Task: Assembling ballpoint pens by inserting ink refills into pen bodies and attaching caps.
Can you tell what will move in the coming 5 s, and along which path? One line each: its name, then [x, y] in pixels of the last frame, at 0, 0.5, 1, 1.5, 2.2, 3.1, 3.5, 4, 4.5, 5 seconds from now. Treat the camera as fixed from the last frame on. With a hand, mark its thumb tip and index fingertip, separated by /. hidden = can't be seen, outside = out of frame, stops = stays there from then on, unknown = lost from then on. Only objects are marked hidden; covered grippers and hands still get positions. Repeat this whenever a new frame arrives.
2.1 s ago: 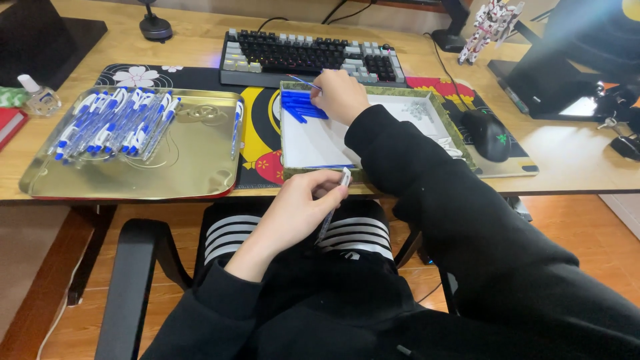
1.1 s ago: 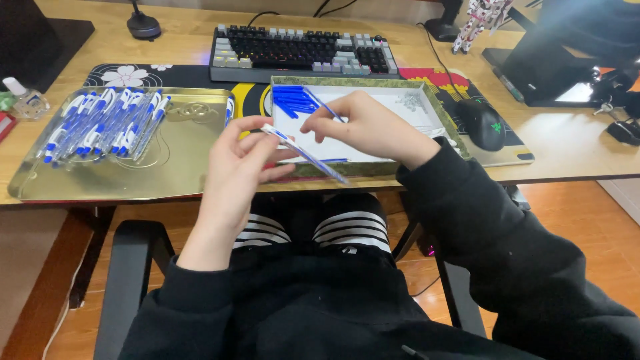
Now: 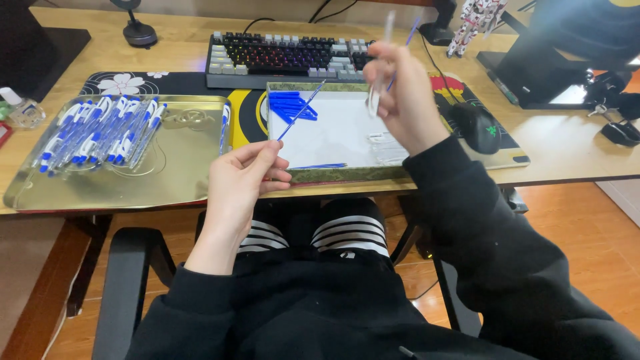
blue ink refill: [408, 40] [388, 51] [420, 73] [414, 86] [421, 99] [430, 123] [423, 111] [426, 104] [441, 131] [419, 142]
clear pen barrel with white clip: [381, 66] [366, 75] [423, 89] [418, 95] [408, 136] [408, 136] [408, 136] hidden hidden hidden
blue ink refill: [301, 111] [305, 116] [320, 162] [329, 165] hidden hidden hidden hidden hidden hidden
clear pen barrel with white clip: [149, 136] [149, 136] [149, 136] [149, 136] [149, 136] [149, 136] [149, 136] [154, 136] [209, 93] [378, 168]
blue pen plunger: hidden hidden hidden hidden hidden hidden hidden hidden [246, 67] [402, 134]
left hand: [277, 145]/[285, 144] [279, 144]/[288, 146] [292, 156]/[297, 159] [337, 177]/[320, 167] [333, 177]/[321, 163] [268, 138]/[256, 109] [155, 157]/[133, 152] [147, 157]/[137, 157] [180, 118]/[179, 113] [365, 202]/[371, 178]
right hand: [378, 52]/[368, 51] [344, 63]/[344, 72] [408, 90]/[426, 99] [419, 104]/[431, 108] [408, 122]/[414, 123] [421, 149]/[418, 151] [410, 129]/[407, 138] [409, 121]/[396, 137] [393, 138]/[377, 149] [373, 142]/[367, 148]

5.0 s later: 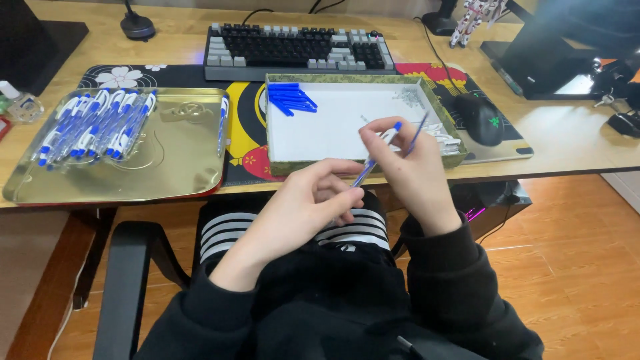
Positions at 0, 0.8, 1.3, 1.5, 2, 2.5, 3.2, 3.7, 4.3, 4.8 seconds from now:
blue ink refill: [416, 134] [374, 144] [359, 162] [357, 162] [357, 161] [354, 147] [391, 117] [403, 124] [354, 69] [296, 58]
clear pen barrel with white clip: [373, 160] [305, 143] [301, 162] [303, 155] [312, 155] [322, 164] [326, 180] [333, 201] [328, 203] [316, 196]
blue pen plunger: [398, 126] [312, 102] [300, 107] [296, 109] [284, 114] [309, 133] [338, 135] [359, 144] [320, 90] [297, 85]
left hand: [359, 195]/[366, 171] [310, 141]/[309, 134] [309, 140]/[309, 126] [304, 136]/[296, 122] [318, 143]/[304, 125] [331, 162]/[321, 140] [344, 172]/[334, 151] [348, 188]/[349, 172] [343, 189]/[346, 178] [327, 180]/[340, 172]
right hand: [368, 134]/[363, 140] [357, 131]/[331, 137] [331, 143]/[309, 134] [331, 145]/[309, 136] [328, 147]/[312, 138] [343, 138]/[323, 151] [369, 130]/[341, 126] [364, 134]/[346, 133] [334, 97]/[329, 86] [311, 80]/[308, 87]

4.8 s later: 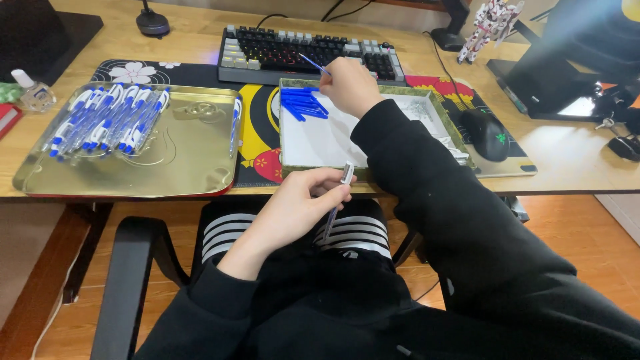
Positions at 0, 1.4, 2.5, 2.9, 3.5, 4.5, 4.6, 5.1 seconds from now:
blue ink refill: [314, 64] [295, 72] [324, 103] [352, 75] hidden [423, 50] [434, 64] [427, 92]
clear pen barrel with white clip: [337, 202] [334, 201] [304, 160] [308, 112] [356, 47] [424, 71] [438, 78] [433, 98]
blue pen plunger: [313, 90] [295, 94] [301, 94] hidden hidden hidden hidden hidden
blue ink refill: hidden hidden hidden hidden [315, 108] [329, 149] [329, 153] [342, 161]
left hand: [346, 187]/[357, 179] [344, 185]/[355, 184] [278, 131]/[280, 124] [261, 126]/[269, 122] [297, 140]/[302, 140] [301, 155]/[302, 152] [301, 156]/[301, 156] [348, 181]/[326, 168]
right hand: [327, 87]/[324, 93] [301, 93]/[304, 93] [303, 112]/[315, 133] [316, 105]/[315, 106] [378, 19]/[377, 11] [403, 68]/[421, 92] [416, 78]/[426, 94] [432, 105]/[440, 106]

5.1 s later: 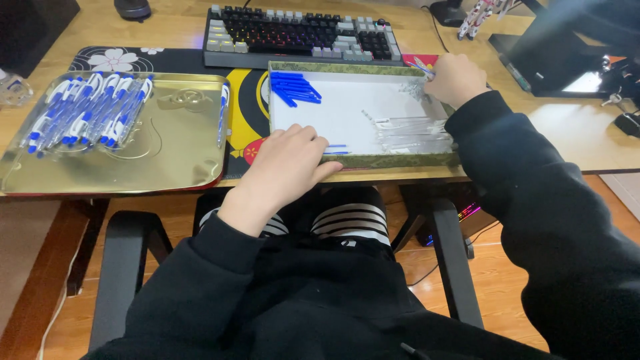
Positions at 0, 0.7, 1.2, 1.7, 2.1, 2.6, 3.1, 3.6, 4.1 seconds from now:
blue ink refill: [424, 70] [417, 69] [427, 53] [388, 84] [397, 74] [409, 59] [419, 81] [422, 95] [421, 96]
clear pen barrel with white clip: [430, 76] [428, 74] [421, 78] [395, 79] [425, 60] [423, 71] [415, 107] [420, 119] [415, 120]
left hand: [340, 167]/[317, 154] [330, 165]/[316, 162] [323, 169]/[321, 153] [321, 171]/[321, 152] [321, 170]/[321, 152] [322, 171]/[321, 150] [321, 171]/[321, 142] stops
right hand: [429, 84]/[437, 85] [420, 83]/[432, 89] [415, 76]/[419, 89] [391, 105]/[402, 103] [418, 79]/[434, 80] [412, 66]/[425, 87] [411, 110]/[415, 109] [419, 124]/[419, 123] [411, 119]/[418, 123]

